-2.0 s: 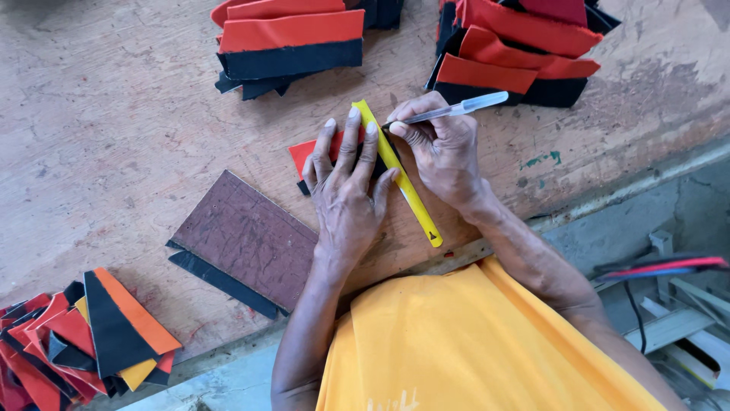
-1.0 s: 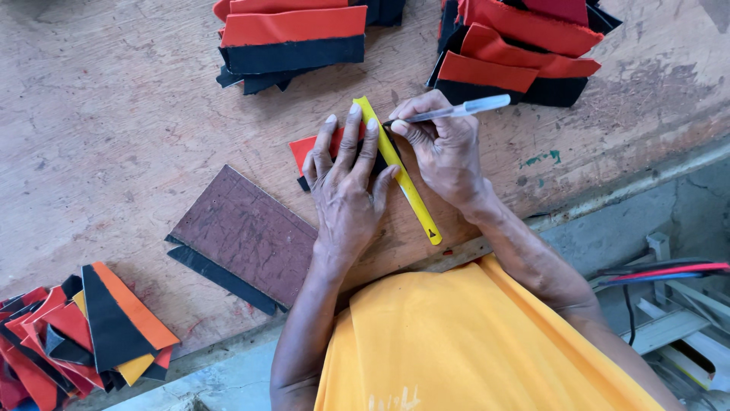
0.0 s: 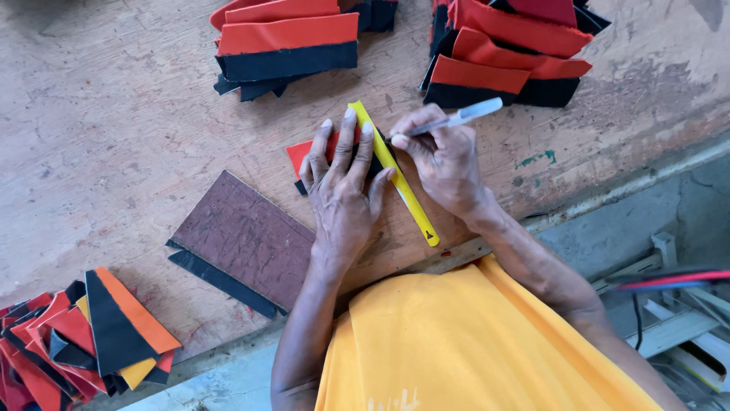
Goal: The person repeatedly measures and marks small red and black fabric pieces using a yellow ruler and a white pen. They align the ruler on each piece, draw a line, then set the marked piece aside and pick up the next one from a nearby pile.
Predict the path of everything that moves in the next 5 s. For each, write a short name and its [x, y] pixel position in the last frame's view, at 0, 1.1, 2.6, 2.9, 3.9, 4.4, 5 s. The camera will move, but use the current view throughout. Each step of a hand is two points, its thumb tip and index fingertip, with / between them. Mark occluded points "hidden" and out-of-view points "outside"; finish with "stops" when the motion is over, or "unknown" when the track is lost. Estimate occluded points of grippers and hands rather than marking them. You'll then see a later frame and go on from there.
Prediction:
yellow ruler: [395, 174] [393, 176] [372, 158] [372, 151] stops
white translucent pen: [447, 121] [419, 194] [397, 199] [411, 225] stops
red and black fabric piece: [331, 151] [343, 155] [358, 146] [360, 144] [360, 154] stops
left hand: [391, 170]/[365, 123] [337, 181]/[286, 165] [363, 158]/[342, 116] [369, 155]/[342, 112] [380, 166]/[354, 108] stops
right hand: [394, 135]/[402, 129] [422, 215]/[431, 193] [399, 214]/[404, 175] [412, 220]/[411, 191] stops

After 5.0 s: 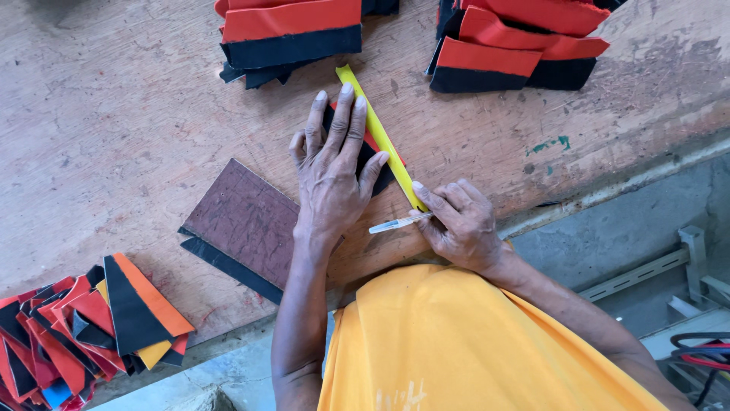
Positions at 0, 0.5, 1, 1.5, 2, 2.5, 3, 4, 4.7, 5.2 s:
white translucent pen: [416, 218] [417, 217] [508, 166] [468, 150] [475, 160] [477, 158] [459, 81] [488, 118] [489, 129] [486, 130]
right hand: [413, 213]/[416, 180] [413, 213]/[418, 180] [454, 177]/[444, 170] [418, 162]/[422, 157] [423, 171]/[428, 165] [428, 167]/[435, 160] [408, 114]/[410, 113] [437, 148]/[438, 147] [439, 158]/[441, 157] [436, 161]/[437, 158]

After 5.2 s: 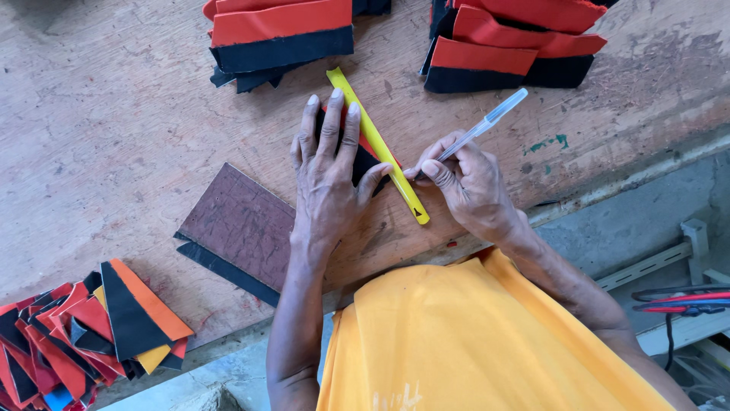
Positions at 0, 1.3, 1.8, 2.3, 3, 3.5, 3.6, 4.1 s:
yellow ruler: [378, 145] [375, 144] [374, 144] [413, 111] [416, 112] [418, 112] [419, 112] [443, 122]
white translucent pen: [473, 132] [452, 141] [418, 157] [444, 131] [452, 133] [471, 133] [475, 134] [471, 150]
red and black fabric piece: [362, 152] [360, 152] [359, 153] [350, 147] [357, 137] [384, 146] [384, 146] [396, 146]
left hand: [390, 169]/[352, 106] [389, 166]/[349, 106] [386, 168]/[347, 107] [311, 164]/[280, 144] [364, 167]/[326, 133] [361, 88]/[351, 57] [367, 86]/[349, 60] [395, 138]/[365, 108]
right hand: [425, 164]/[426, 161] [404, 154]/[406, 150] [415, 166]/[419, 154] [454, 158]/[466, 143] [468, 150]/[472, 137] [477, 154]/[486, 140] stops

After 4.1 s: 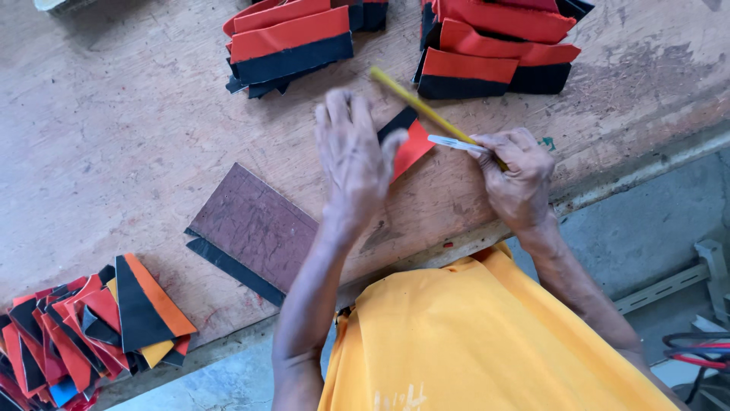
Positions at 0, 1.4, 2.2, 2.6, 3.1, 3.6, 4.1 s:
yellow ruler: [439, 120] [381, 155] stops
white translucent pen: [465, 146] [407, 218] [409, 218] [408, 218] [484, 166] [449, 149] [443, 149]
red and black fabric piece: [397, 143] [352, 158] stops
left hand: [395, 134]/[368, 105] [386, 172]/[364, 129] stops
right hand: [473, 147]/[477, 135] [412, 224]/[406, 180] [413, 224]/[407, 180] [413, 224]/[407, 180] [439, 188]/[425, 179] [406, 160]/[407, 153] [399, 154]/[401, 150]

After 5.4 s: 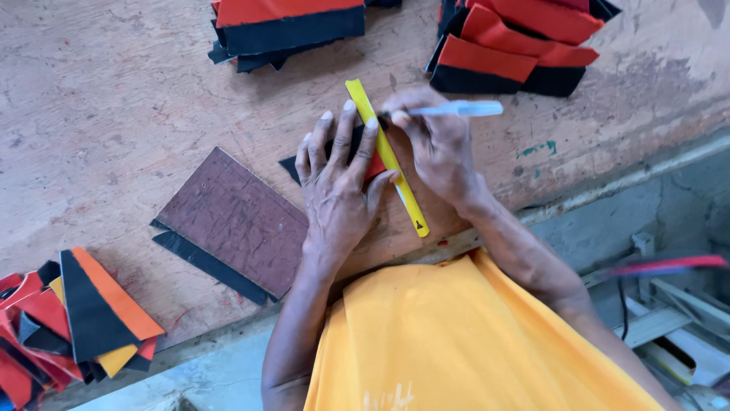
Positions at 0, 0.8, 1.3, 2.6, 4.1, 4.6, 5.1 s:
yellow ruler: [388, 158] [371, 187] [442, 120] [352, 149] [377, 140] stops
white translucent pen: [443, 111] [405, 196] [500, 143] [382, 189] [412, 222] stops
red and black fabric piece: [348, 152] [355, 158] [363, 170] [348, 143] [364, 142] stops
left hand: [396, 174]/[373, 119] [334, 185]/[281, 169] [370, 182]/[292, 146] [372, 170]/[338, 133] [372, 164]/[367, 124] stops
right hand: [401, 113]/[398, 111] [418, 217]/[425, 198] [469, 180]/[483, 163] [384, 211]/[398, 184] [410, 227]/[417, 192] stops

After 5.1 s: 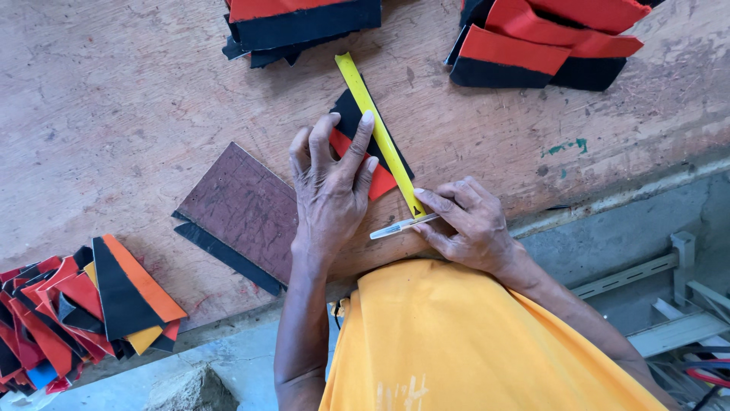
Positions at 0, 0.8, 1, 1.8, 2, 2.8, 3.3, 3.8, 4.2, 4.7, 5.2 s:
white translucent pen: [415, 221] [418, 222] [418, 223] [416, 219] [424, 216] [490, 173] [488, 176] [499, 180] [478, 174] [463, 166] [450, 92]
left hand: [373, 164]/[371, 123] [373, 165]/[370, 124] [372, 164]/[370, 122] [394, 172]/[366, 116] [394, 174]/[364, 116] [388, 176]/[372, 116] [389, 175]/[377, 117] [398, 168]/[370, 115] [396, 168]/[366, 114] [391, 166]/[362, 114] [392, 167]/[360, 110]
right hand: [417, 226]/[419, 190] [424, 225]/[422, 188] [424, 225]/[422, 188] [421, 224]/[420, 189] [431, 215]/[425, 190] [457, 189]/[444, 200] [455, 192]/[440, 201] [441, 189]/[440, 178] [427, 181]/[430, 169] [415, 167]/[415, 159] [391, 108]/[394, 101]

